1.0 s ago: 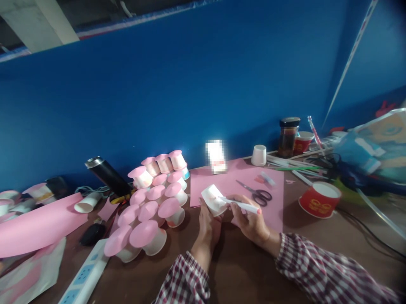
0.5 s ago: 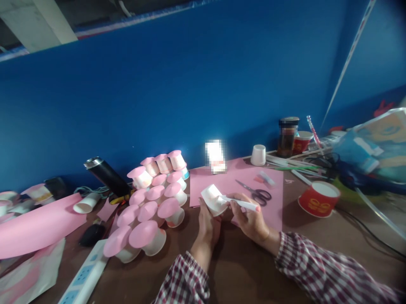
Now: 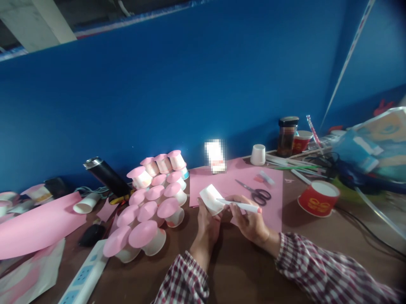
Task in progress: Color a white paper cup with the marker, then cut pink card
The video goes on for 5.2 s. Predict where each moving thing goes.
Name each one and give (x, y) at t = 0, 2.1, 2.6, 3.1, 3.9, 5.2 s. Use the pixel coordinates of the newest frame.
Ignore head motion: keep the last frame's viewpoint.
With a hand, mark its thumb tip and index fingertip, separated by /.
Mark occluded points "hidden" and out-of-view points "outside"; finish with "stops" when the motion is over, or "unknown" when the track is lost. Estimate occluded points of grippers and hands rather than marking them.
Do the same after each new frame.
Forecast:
white paper cup: (212, 199) (213, 199) (212, 200) (212, 199) (213, 200) (215, 190)
white marker with pink end: (241, 205) (237, 207) (237, 207) (238, 207) (243, 201) (238, 198)
right hand: (231, 205)/(227, 202) (229, 206)/(224, 200) (228, 206)/(224, 203) (229, 206)/(224, 204) (234, 201)/(228, 196) (230, 196)/(228, 187)

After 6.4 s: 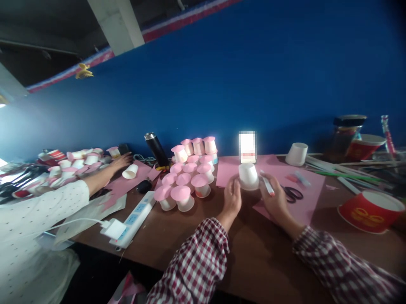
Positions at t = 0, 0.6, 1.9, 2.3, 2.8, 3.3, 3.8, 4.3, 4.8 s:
white paper cup: (249, 177) (252, 176) (249, 182) (246, 182) (246, 183) (246, 183) (246, 183) (246, 183) (239, 179)
left hand: (240, 179)/(243, 175) (242, 180)/(241, 179) (257, 195)/(247, 181) (257, 193)/(248, 181) (256, 192)/(247, 181) (256, 193)/(247, 182) (256, 192)/(247, 182) (256, 193)/(247, 182) (249, 186)/(242, 179)

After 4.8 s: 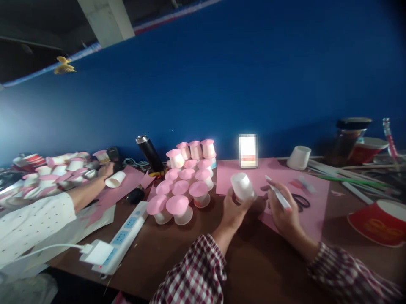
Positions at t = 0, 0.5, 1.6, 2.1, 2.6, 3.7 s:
white marker with pink end: (279, 195) (271, 225) (272, 220) (271, 222) (269, 221) (267, 219)
left hand: (254, 196)/(245, 188) (230, 184)/(242, 189) unknown
right hand: (269, 192)/(267, 182) (262, 219)/(255, 209) (260, 212)/(255, 209) (257, 214)/(252, 211) stops

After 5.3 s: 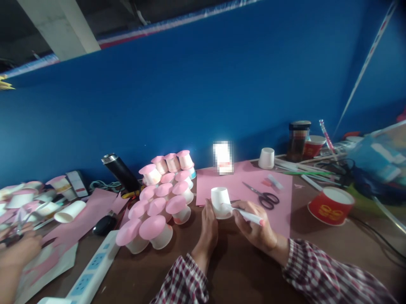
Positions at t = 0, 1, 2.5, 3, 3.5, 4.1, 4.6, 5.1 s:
white marker with pink end: (246, 215) (252, 206) stops
right hand: (237, 211)/(232, 209) (241, 202)/(239, 202) (241, 203)/(239, 202) (241, 203)/(239, 201) (240, 204)/(238, 202) (240, 204)/(238, 203) (242, 202)/(239, 202) (240, 205)/(238, 203)

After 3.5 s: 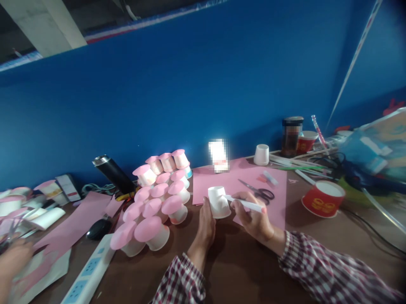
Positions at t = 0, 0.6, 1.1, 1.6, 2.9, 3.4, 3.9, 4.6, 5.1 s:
white marker with pink end: (246, 203) (245, 204) (246, 202) (247, 205) (241, 213) (242, 211) stops
left hand: (206, 199)/(216, 198) (205, 198)/(216, 196) (205, 196)/(222, 197) (205, 198)/(216, 195) (205, 197)/(218, 200) (206, 200)/(214, 199) (209, 201)/(214, 199) (215, 207)/(210, 197) (214, 205)/(210, 199)
right hand: (236, 202)/(234, 200) (236, 201)/(234, 201) (237, 199)/(235, 200) (236, 202)/(234, 201) (231, 210)/(227, 206) (231, 209)/(228, 206) stops

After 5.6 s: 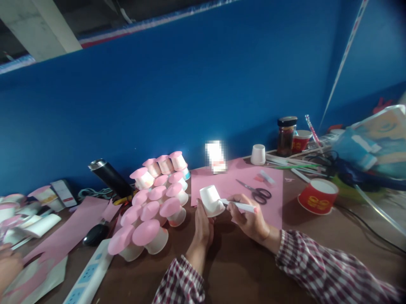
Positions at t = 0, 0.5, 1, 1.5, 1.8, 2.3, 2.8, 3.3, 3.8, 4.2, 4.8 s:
left hand: (201, 198)/(213, 202) (200, 198)/(210, 208) (199, 195)/(218, 195) (200, 195)/(213, 194) (200, 195)/(214, 195) (203, 195)/(215, 200) (203, 196)/(215, 198) (204, 196)/(216, 199) (204, 196)/(219, 197) (205, 196)/(221, 196) (204, 196)/(217, 199)

